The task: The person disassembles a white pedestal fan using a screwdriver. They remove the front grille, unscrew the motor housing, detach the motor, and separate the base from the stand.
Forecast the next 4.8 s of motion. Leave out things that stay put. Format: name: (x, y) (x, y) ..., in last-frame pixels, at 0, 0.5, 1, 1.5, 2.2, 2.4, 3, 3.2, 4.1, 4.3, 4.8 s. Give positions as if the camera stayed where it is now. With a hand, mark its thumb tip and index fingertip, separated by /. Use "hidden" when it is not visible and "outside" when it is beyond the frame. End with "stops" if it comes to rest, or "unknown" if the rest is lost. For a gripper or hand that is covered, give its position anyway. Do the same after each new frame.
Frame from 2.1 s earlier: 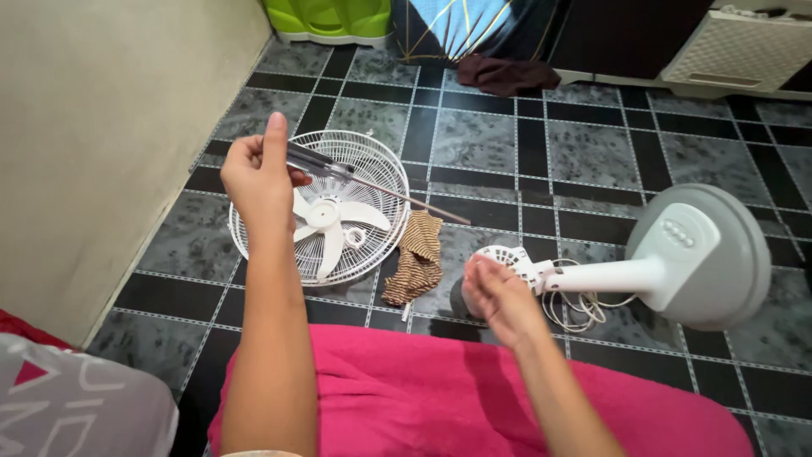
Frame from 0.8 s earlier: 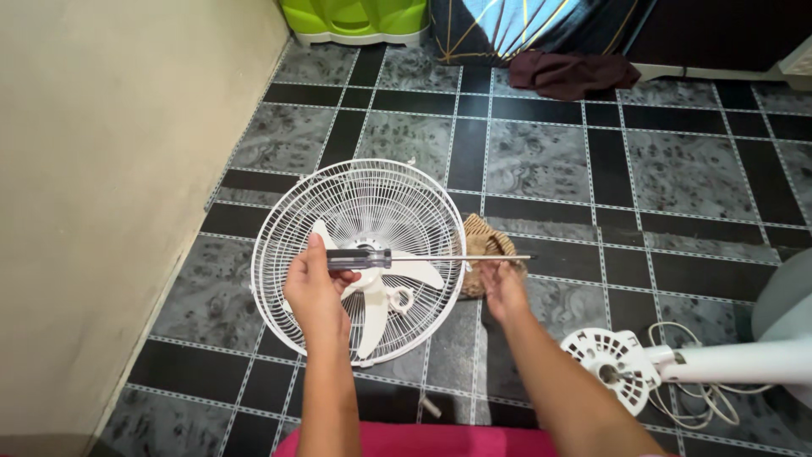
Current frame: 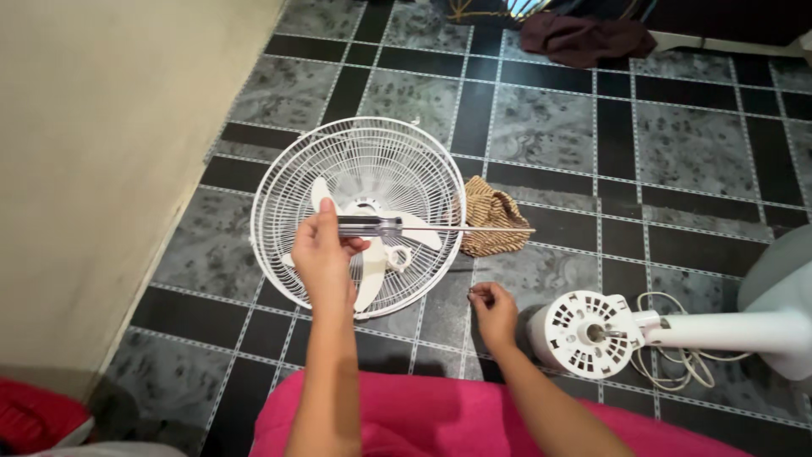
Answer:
long screwdriver with dark handle: (414, 227) (412, 232) (414, 234) (426, 234) (463, 246) (558, 279) (716, 357) (718, 365) (768, 405) (764, 399) (694, 386)
left hand: (324, 204)/(339, 217) (318, 212)/(333, 224) (322, 213)/(336, 223) (341, 217)/(353, 226) (417, 208)/(405, 212) (550, 227)/(512, 222) outside outside outside outside outside/(793, 329)
right hand: (472, 296)/(477, 291) (420, 383)/(411, 345) (420, 387)/(413, 383) (464, 306)/(461, 301) (468, 355)/(467, 342) (557, 373)/(557, 366) (690, 365)/(695, 336) (684, 359)/(687, 339) (734, 372)/(775, 349) (724, 363)/(779, 337) (690, 340)/(738, 325)

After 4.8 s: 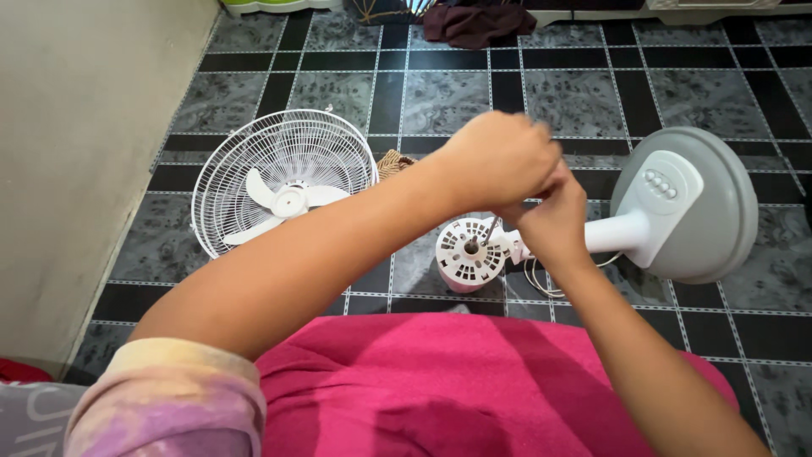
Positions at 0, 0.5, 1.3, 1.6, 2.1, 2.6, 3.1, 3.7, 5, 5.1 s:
left hand: (548, 176)/(532, 163) (586, 155)/(545, 161) (526, 186)/(531, 182) (532, 175)/(520, 174) (520, 193)/(546, 167) (553, 166)/(537, 150) (515, 185)/(532, 167) (553, 156)/(508, 159) (525, 180)/(533, 159) (560, 183)/(522, 154)
right hand: (492, 197)/(520, 178) (520, 204)/(530, 187) (506, 183)/(525, 156) (518, 187)/(510, 170) (531, 152)/(514, 146) (544, 167)/(537, 150) (521, 143)/(505, 139) (530, 171)/(495, 164) (539, 160)/(527, 158) (533, 172)/(527, 171)

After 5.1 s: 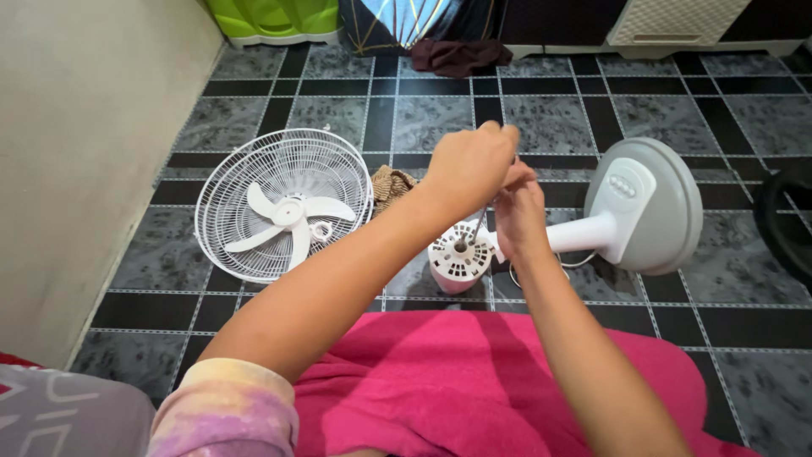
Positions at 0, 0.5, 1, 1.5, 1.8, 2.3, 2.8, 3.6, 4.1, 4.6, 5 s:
long screwdriver with dark handle: (483, 215) (484, 214) (474, 219) (482, 214) (482, 200) (486, 187) (448, 159) (352, 196) (311, 203) (319, 196) (331, 196)
left hand: (532, 176)/(499, 153) (495, 191)/(522, 161) (527, 172)/(472, 165) (510, 177)/(494, 149) (513, 165)/(482, 143) (520, 153)/(482, 133) (442, 96)/(410, 104) (281, 160)/(294, 188) (238, 202)/(260, 220) (252, 211)/(274, 220) (264, 210)/(285, 220)
right hand: (510, 172)/(505, 172) (503, 180)/(493, 181) (483, 200)/(498, 179) (504, 181)/(496, 172) (501, 187)/(498, 175) (524, 189)/(504, 182) (538, 216)/(508, 213) (475, 220)/(470, 204) (423, 221)/(421, 219) (392, 257)/(397, 254) (395, 259)/(400, 254)

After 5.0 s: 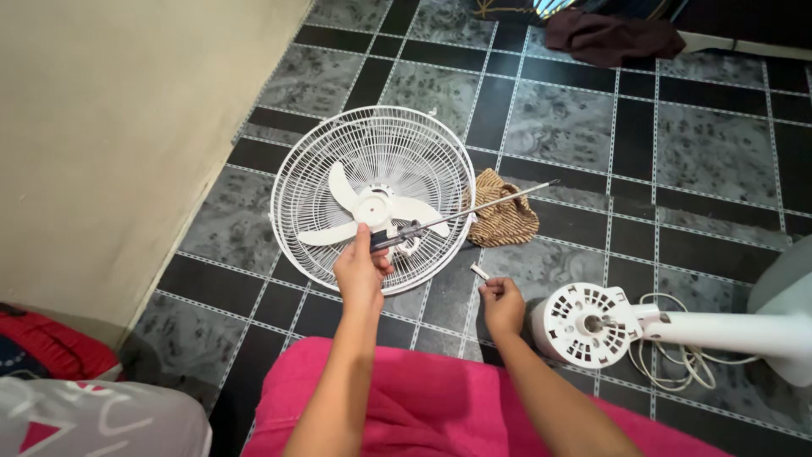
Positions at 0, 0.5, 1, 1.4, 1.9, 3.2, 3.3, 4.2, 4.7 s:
long screwdriver with dark handle: (438, 222) (455, 228) (546, 265) (668, 350) (718, 375) (784, 386) (781, 386) outside (748, 350)
left hand: (360, 226)/(379, 240) (374, 221)/(393, 236) (473, 204)/(468, 214) (685, 288)/(639, 261) (789, 345)/(735, 289) outside outside outside (802, 378)/(766, 320)
right hand: (483, 289)/(490, 285) (484, 318)/(494, 302) (541, 360)/(540, 349) (616, 380)/(622, 353) (612, 384)/(609, 345) (598, 376)/(598, 342) (596, 375)/(597, 342) (587, 361)/(603, 335) (600, 354)/(596, 342)

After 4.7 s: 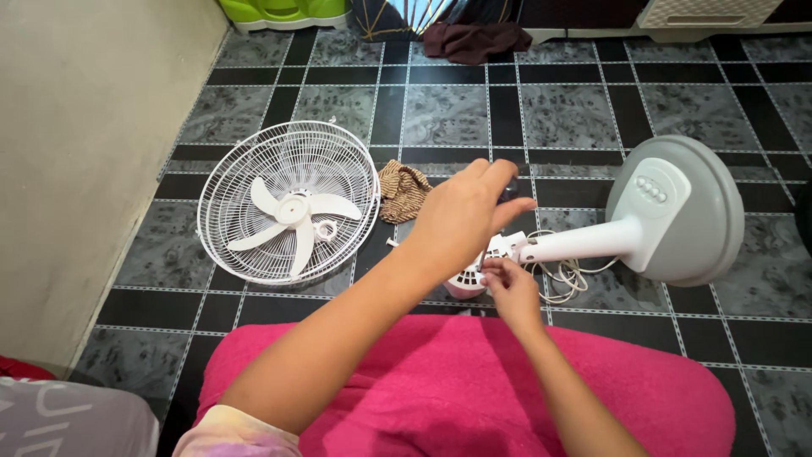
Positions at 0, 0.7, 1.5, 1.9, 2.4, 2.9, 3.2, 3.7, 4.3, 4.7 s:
long screwdriver with dark handle: (504, 199) (494, 225) (484, 251) (531, 227) (520, 195) (521, 196) (521, 196) (522, 197) (518, 197) (508, 198)
left hand: (532, 206)/(510, 177) (544, 202)/(502, 192) (525, 189)/(494, 175) (530, 219)/(562, 189) (540, 201)/(504, 180) (542, 155)/(545, 156) (568, 181)/(562, 168) (563, 219)/(522, 193) (532, 215)/(529, 176) (536, 213)/(513, 169)
right hand: (488, 275)/(484, 266) (468, 214)/(491, 185) (488, 219)/(513, 185) (555, 196)/(530, 183) (556, 201)/(515, 189) (516, 206)/(515, 181) (527, 210)/(529, 186) (523, 217)/(516, 196) (501, 231)/(510, 204) (494, 237)/(496, 226)

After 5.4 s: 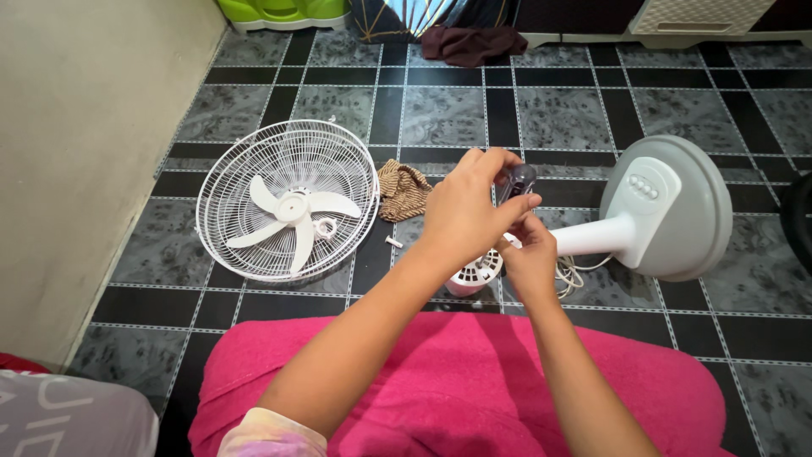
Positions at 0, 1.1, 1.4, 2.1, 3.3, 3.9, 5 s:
left hand: (535, 203)/(515, 169) (541, 208)/(504, 177) (533, 200)/(551, 168) (521, 208)/(543, 177) (520, 201)/(533, 169) (518, 201)/(531, 169) (529, 218)/(523, 182)
right hand: (488, 234)/(498, 219) (491, 237)/(496, 230) (495, 235)/(489, 226) (495, 239)/(493, 234) (492, 244)/(492, 235) (492, 245)/(493, 239) (487, 246)/(484, 239)

